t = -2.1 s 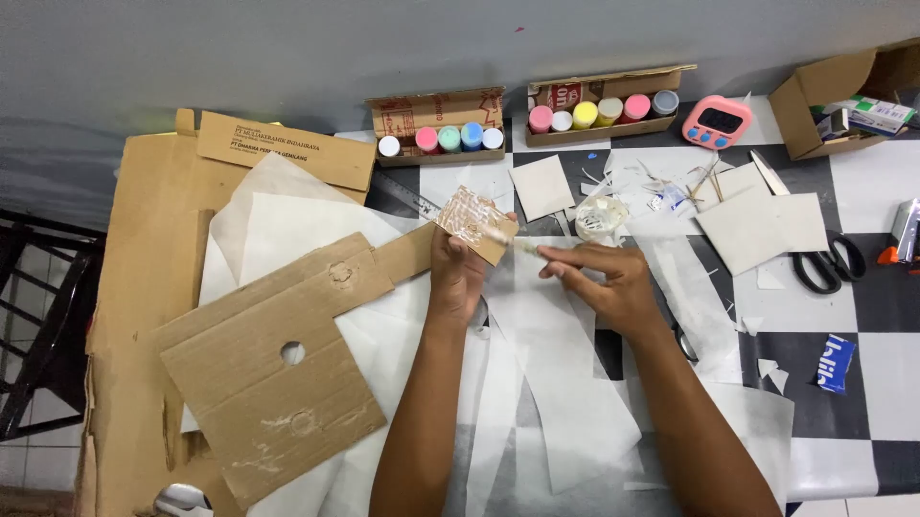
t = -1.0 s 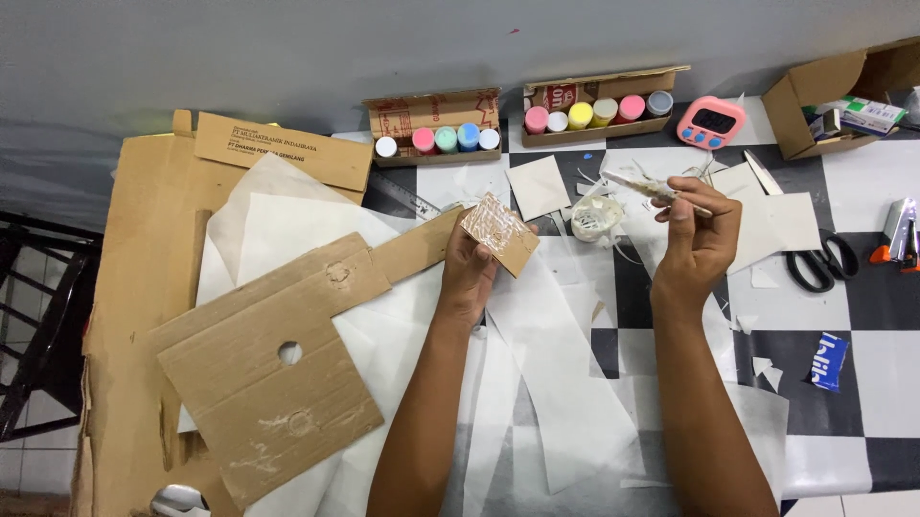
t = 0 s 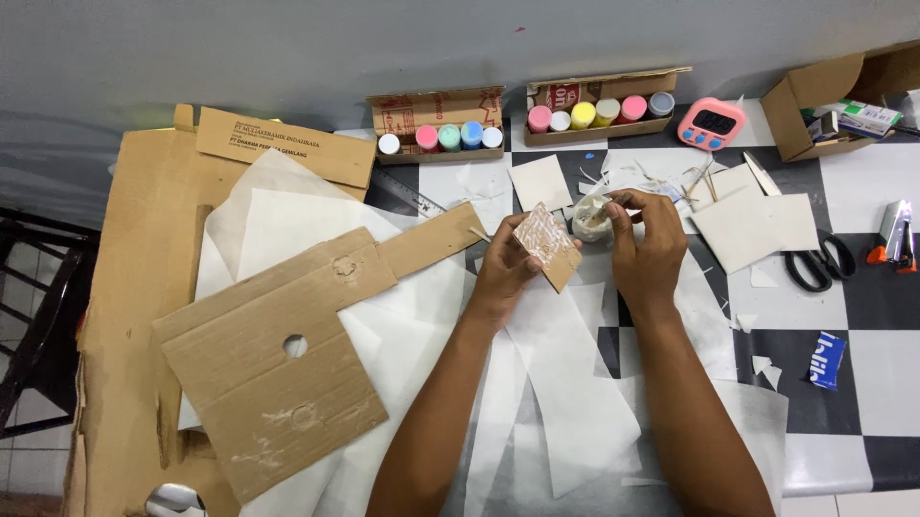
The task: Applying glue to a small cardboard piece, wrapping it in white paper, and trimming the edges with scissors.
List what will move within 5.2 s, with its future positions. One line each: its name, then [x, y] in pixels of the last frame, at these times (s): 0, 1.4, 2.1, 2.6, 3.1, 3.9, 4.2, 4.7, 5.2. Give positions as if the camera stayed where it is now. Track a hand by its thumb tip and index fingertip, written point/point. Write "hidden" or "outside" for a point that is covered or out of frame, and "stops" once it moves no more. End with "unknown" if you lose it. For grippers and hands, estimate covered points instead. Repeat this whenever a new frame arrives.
small square cardboard piece: [548, 246] [524, 240] [481, 226] [483, 227] stops
flat wooden glue spreader stick: [609, 213] [621, 211] [544, 231] [544, 231] [539, 241] [544, 239] stops
left hand: [541, 264]/[542, 215] [502, 251]/[520, 208] [450, 236]/[473, 198] [451, 238]/[478, 199] [443, 242]/[478, 200] [445, 236]/[478, 196] [447, 236]/[479, 197] stops
right hand: [613, 198]/[617, 199] [654, 207]/[654, 203] [571, 244]/[577, 236] [569, 247]/[573, 240] [562, 257]/[568, 252] [571, 253]/[574, 251] [578, 245]/[579, 241] [578, 248]/[579, 245] [578, 253]/[580, 246]

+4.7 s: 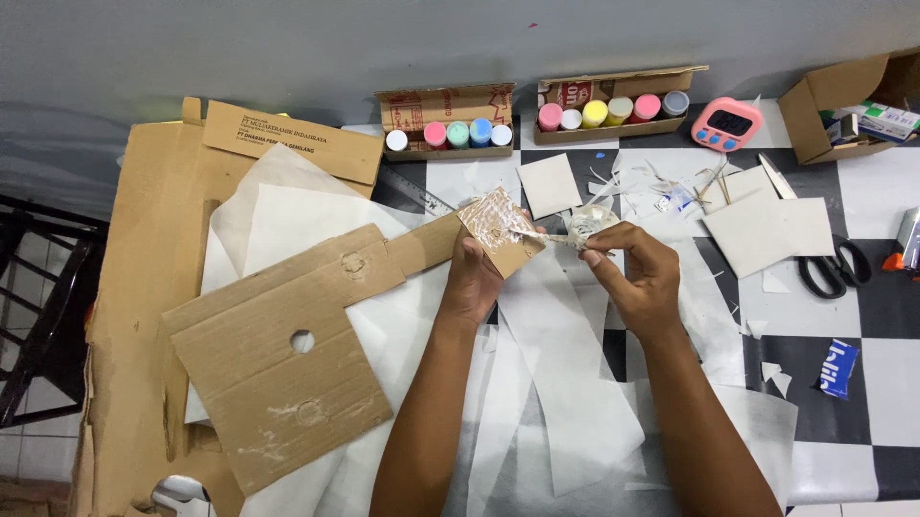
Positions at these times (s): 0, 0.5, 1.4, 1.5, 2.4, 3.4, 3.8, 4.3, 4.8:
small square cardboard piece: [500, 231] [497, 229] [495, 228] [493, 228] [482, 225] [480, 223] stops
left hand: [463, 239]/[498, 195] [459, 239]/[493, 195] [455, 234]/[487, 194] [454, 232]/[482, 189] [443, 237]/[481, 198] [455, 239]/[473, 189] [452, 240]/[467, 189] [445, 239]/[459, 190] [445, 242]/[466, 191]
right hand: [587, 249]/[588, 246] [587, 254]/[588, 247] [604, 238]/[607, 232] [597, 242]/[598, 236] [582, 259]/[581, 258] [575, 257]/[576, 256] [572, 257]/[572, 257] [579, 254]/[578, 252] [581, 250]/[580, 245]

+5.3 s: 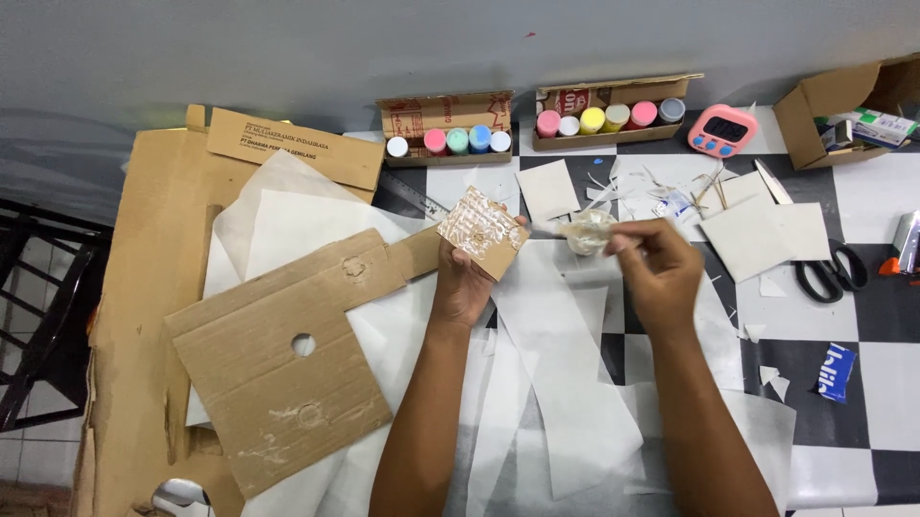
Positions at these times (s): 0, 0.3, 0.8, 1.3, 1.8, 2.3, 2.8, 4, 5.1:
small square cardboard piece: [483, 233] [497, 236] [524, 243] [534, 246] [533, 246] [521, 239] [497, 233] stops
flat wooden glue spreader stick: [586, 233] [643, 215] [608, 225] [604, 227] [616, 225] [635, 215] [579, 235] [552, 243] [547, 243]
left hand: [452, 251]/[477, 200] [461, 246]/[491, 203] [496, 248]/[517, 213] [514, 249]/[532, 219] [515, 245]/[532, 219] [501, 239]/[518, 211] [473, 249]/[496, 196] [460, 243]/[486, 196] [471, 246]/[488, 199]
right hand: [613, 235]/[612, 227] [672, 206]/[677, 205] [610, 218]/[618, 218] [615, 215]/[620, 216] [632, 210]/[635, 211] [668, 204]/[669, 204] [607, 234]/[617, 224] [571, 253]/[575, 250] [573, 256]/[578, 253]

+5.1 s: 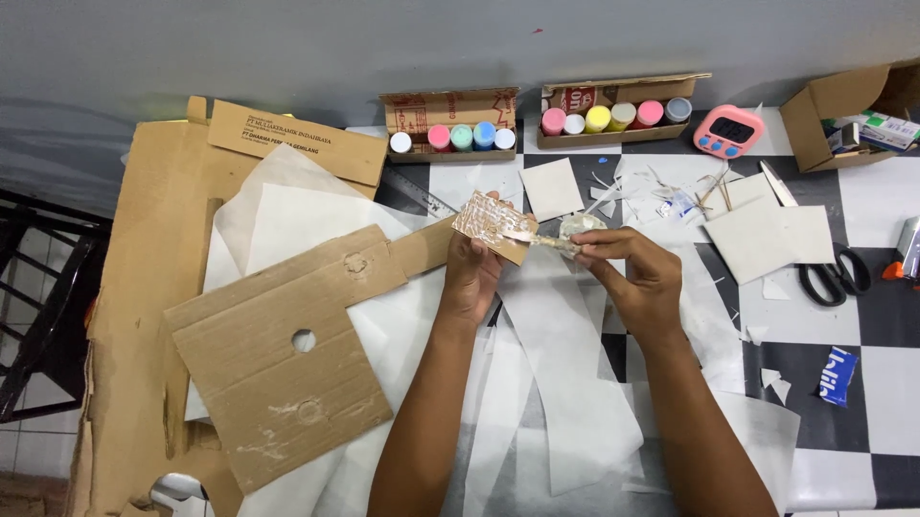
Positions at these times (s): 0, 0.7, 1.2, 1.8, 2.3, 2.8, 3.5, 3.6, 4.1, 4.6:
flat wooden glue spreader stick: [551, 241] [540, 257] [547, 250] [552, 244] [551, 243] [550, 242] [545, 250] [551, 243] [552, 244] [552, 251]
right hand: [577, 255]/[581, 251] [566, 272]/[572, 264] [574, 265]/[582, 259] [579, 259]/[587, 253] [575, 262]/[584, 256] [577, 257]/[586, 252] [573, 262]/[580, 255] [579, 255]/[586, 249] [579, 256]/[584, 249] [576, 264]/[581, 259]

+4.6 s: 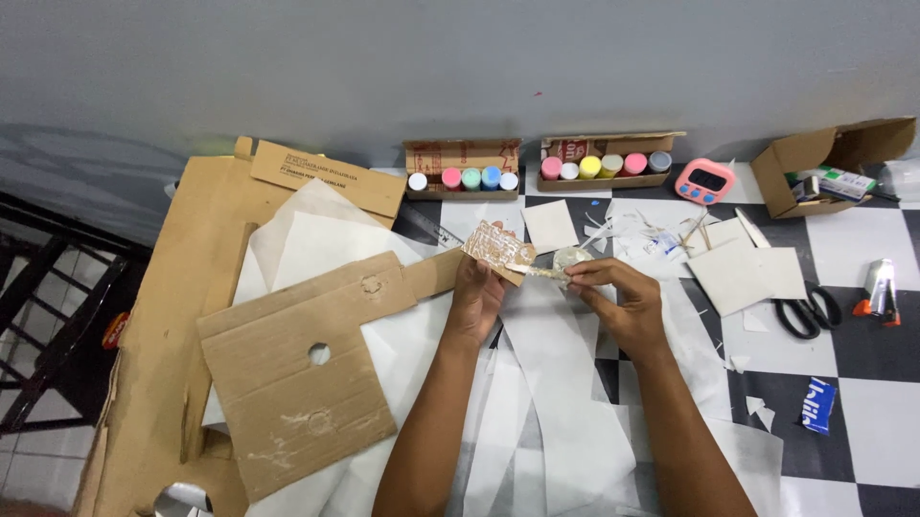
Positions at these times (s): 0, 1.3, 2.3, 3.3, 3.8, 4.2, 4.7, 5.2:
flat wooden glue spreader stick: [546, 273] [575, 240] [601, 246] [562, 253] stops
left hand: [478, 259]/[491, 223] [483, 256]/[515, 226] [483, 260]/[516, 230] [472, 260]/[487, 215] stops
right hand: [568, 284]/[573, 279] [582, 242]/[581, 208] [623, 234]/[637, 201] [590, 257]/[595, 249] [583, 267]/[588, 258] stops

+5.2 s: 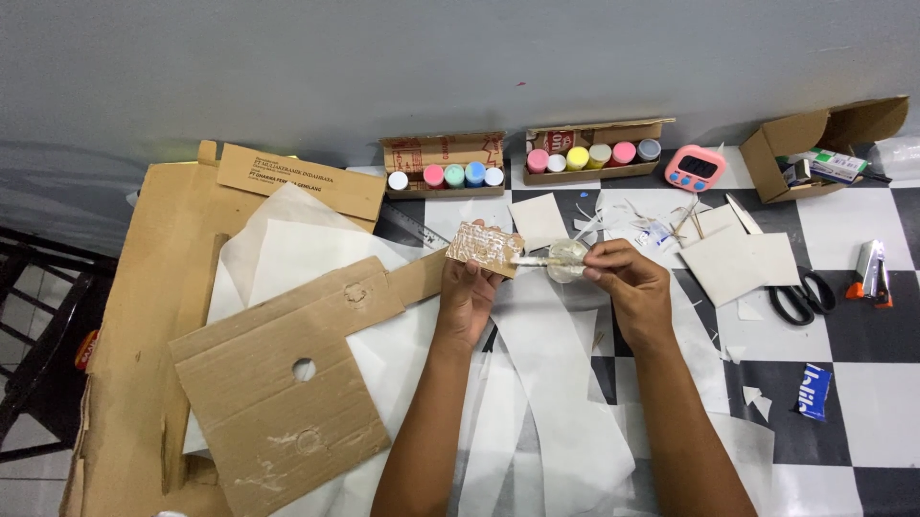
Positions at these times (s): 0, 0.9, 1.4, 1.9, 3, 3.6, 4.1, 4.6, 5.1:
left hand: [471, 261]/[477, 223] [469, 258]/[474, 222] [472, 261]/[479, 223] [472, 260]/[478, 221] [473, 258]/[478, 223] [472, 258]/[477, 224] [480, 261]/[482, 220] [492, 269]/[484, 220] [495, 276]/[487, 219]
right hand: [585, 269]/[589, 257] [589, 265]/[592, 255] [599, 255]/[600, 248] [584, 266]/[586, 257] [585, 271]/[586, 261] [582, 282]/[584, 274] [586, 263]/[587, 253] [594, 262]/[588, 256] [585, 266]/[579, 259]

